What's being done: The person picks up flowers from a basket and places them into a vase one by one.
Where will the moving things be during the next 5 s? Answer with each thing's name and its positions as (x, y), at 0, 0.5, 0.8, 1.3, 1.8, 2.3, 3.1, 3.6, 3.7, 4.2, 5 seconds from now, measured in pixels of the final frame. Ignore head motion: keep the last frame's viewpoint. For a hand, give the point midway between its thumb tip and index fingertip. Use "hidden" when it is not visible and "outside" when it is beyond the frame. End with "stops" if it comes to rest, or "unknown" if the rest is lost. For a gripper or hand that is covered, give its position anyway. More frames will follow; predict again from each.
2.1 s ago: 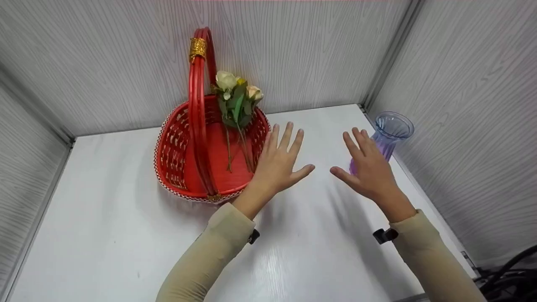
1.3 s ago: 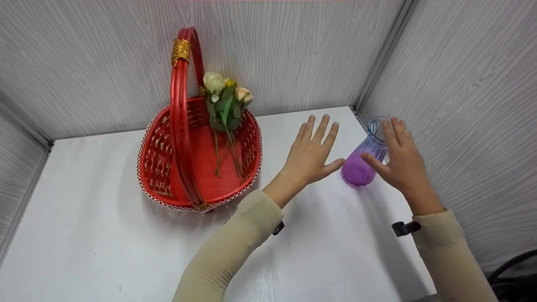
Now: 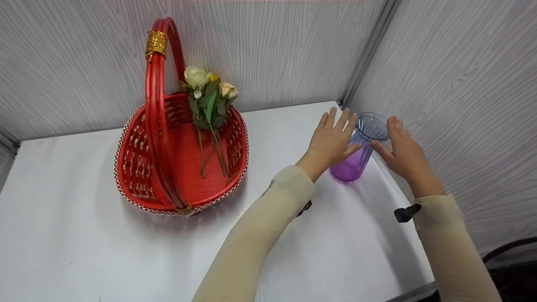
blue and purple glass vase: (357, 150) (357, 150) (352, 152) (344, 151) (336, 151) (328, 150) (316, 148) (312, 147) (311, 147) (305, 146) (295, 145)

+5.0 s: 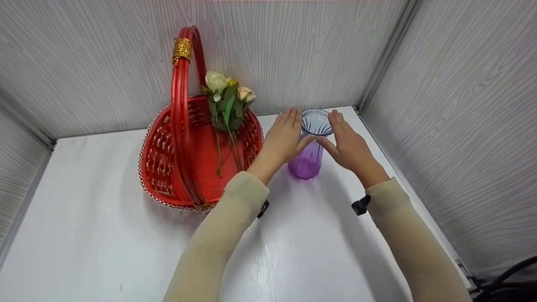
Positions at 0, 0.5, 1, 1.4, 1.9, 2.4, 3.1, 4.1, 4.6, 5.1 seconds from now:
blue and purple glass vase: (310, 147) (303, 146) (300, 145) stops

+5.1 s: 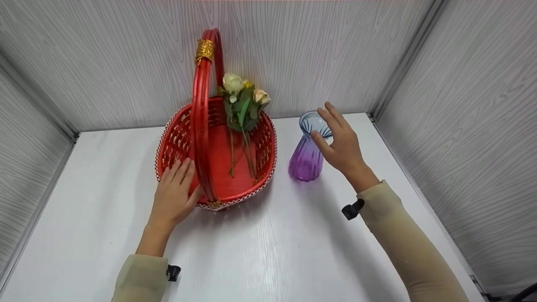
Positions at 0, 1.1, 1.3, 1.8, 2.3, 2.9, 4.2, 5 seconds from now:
right hand: (312, 116) (245, 135) (237, 134) (232, 138) (231, 137) stops

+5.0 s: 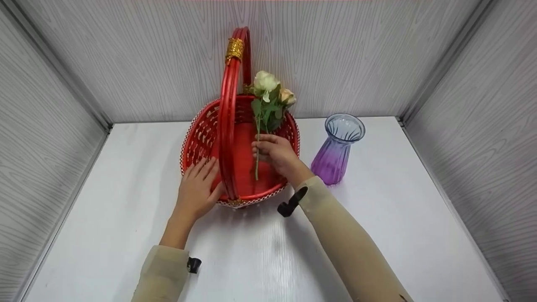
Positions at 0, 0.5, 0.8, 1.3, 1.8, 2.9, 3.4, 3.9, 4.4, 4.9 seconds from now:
white rose: (259, 124) (266, 121) (275, 117) (289, 116) (303, 115) (347, 102) (373, 95) (393, 92) (387, 85) (373, 79)
right hand: (252, 136) (259, 135) (266, 132) (279, 128) (292, 126) (334, 109) (356, 103) (372, 99) (362, 101) (352, 98)

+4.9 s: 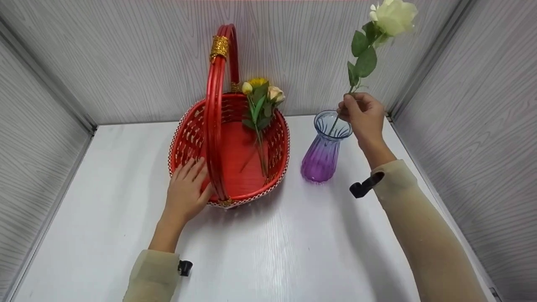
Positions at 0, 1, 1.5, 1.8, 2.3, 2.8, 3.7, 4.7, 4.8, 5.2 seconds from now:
white rose: (360, 75) (340, 89) (339, 92) (329, 120) stops
right hand: (340, 95) (329, 110) (330, 112) (331, 113) (323, 114) (290, 123) (264, 135) (258, 126) stops

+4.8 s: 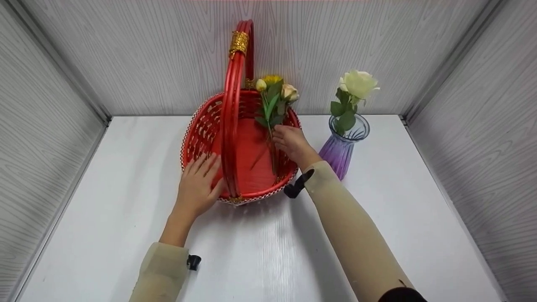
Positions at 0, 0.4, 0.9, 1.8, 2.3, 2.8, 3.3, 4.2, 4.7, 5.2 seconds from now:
right hand: (272, 123) (272, 124) (271, 125) (269, 128) (266, 130) (266, 130) (264, 131) (261, 129) stops

